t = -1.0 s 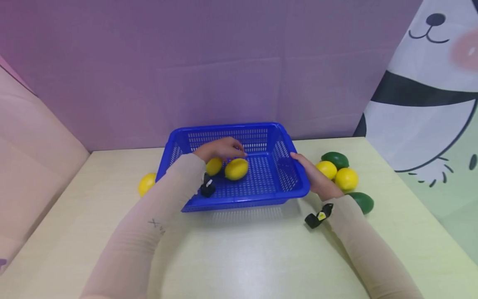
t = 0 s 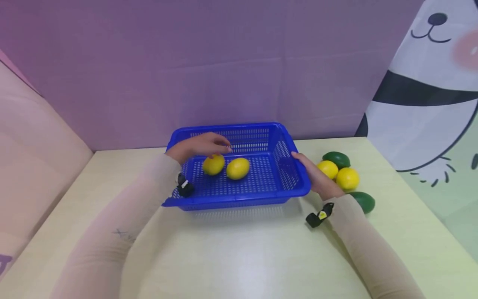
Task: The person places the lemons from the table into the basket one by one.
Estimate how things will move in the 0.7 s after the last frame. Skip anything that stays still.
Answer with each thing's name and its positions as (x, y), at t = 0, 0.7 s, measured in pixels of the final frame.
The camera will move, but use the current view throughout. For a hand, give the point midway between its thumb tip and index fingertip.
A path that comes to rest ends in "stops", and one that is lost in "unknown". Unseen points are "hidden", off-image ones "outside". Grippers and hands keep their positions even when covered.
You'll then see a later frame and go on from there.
left hand: (232, 149) (212, 137)

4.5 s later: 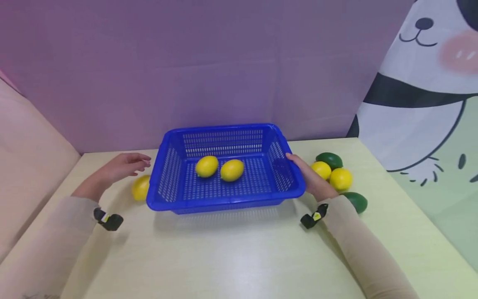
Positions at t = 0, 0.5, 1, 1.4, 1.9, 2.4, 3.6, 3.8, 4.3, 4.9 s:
large yellow lemon: (141, 188) (141, 188) (141, 188) (141, 188) (142, 187) (142, 187) (140, 173) (138, 167) (139, 155) (156, 148)
left hand: (151, 160) (151, 164) (150, 172) (153, 176) (156, 182) (158, 183) (152, 168) (151, 164) (152, 150) (168, 144)

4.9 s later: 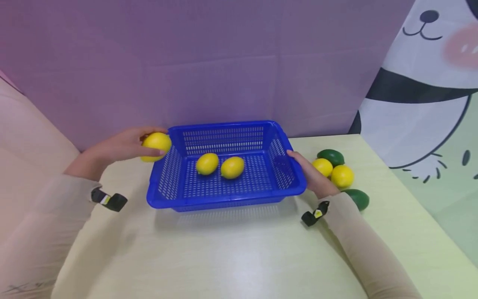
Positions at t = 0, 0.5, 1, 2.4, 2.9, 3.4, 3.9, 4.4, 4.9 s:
large yellow lemon: (155, 146) (171, 148) (182, 157) (196, 179) (199, 183) (197, 185) (195, 187) stops
left hand: (168, 142) (184, 146) (195, 155) (209, 178) (211, 181) (209, 184) (208, 187) stops

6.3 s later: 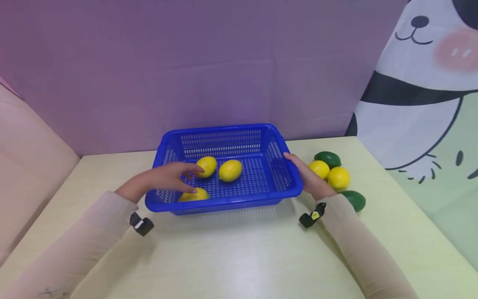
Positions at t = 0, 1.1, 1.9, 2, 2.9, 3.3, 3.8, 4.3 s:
left hand: (202, 182) (178, 152) (157, 143) (157, 145) (164, 159) (164, 161) (167, 161) (168, 159)

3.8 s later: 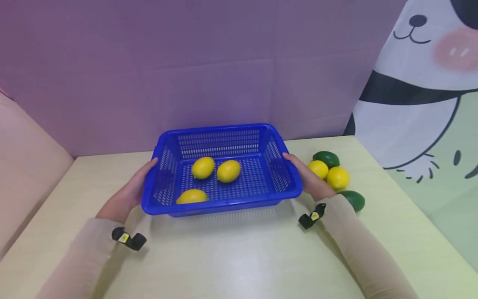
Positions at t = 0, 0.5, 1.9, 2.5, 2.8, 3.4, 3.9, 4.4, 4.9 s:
right hand: (279, 154) (279, 154) (283, 152) (301, 140) (313, 143) (339, 179) (347, 196) (347, 203) (344, 204)

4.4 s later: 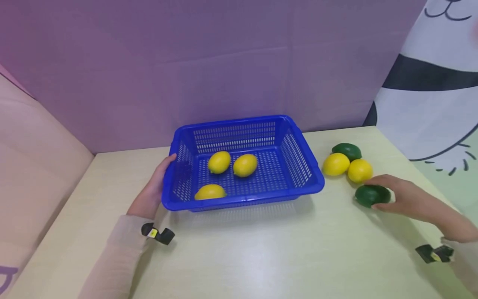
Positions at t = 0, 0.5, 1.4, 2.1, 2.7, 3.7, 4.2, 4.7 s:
dark green lemon: (372, 195) (371, 197) (362, 191) (349, 170) (334, 154) (288, 166) (275, 175) (273, 182)
right hand: (370, 197) (366, 199) (357, 194) (345, 174) (329, 158) (282, 168) (270, 178) (268, 184)

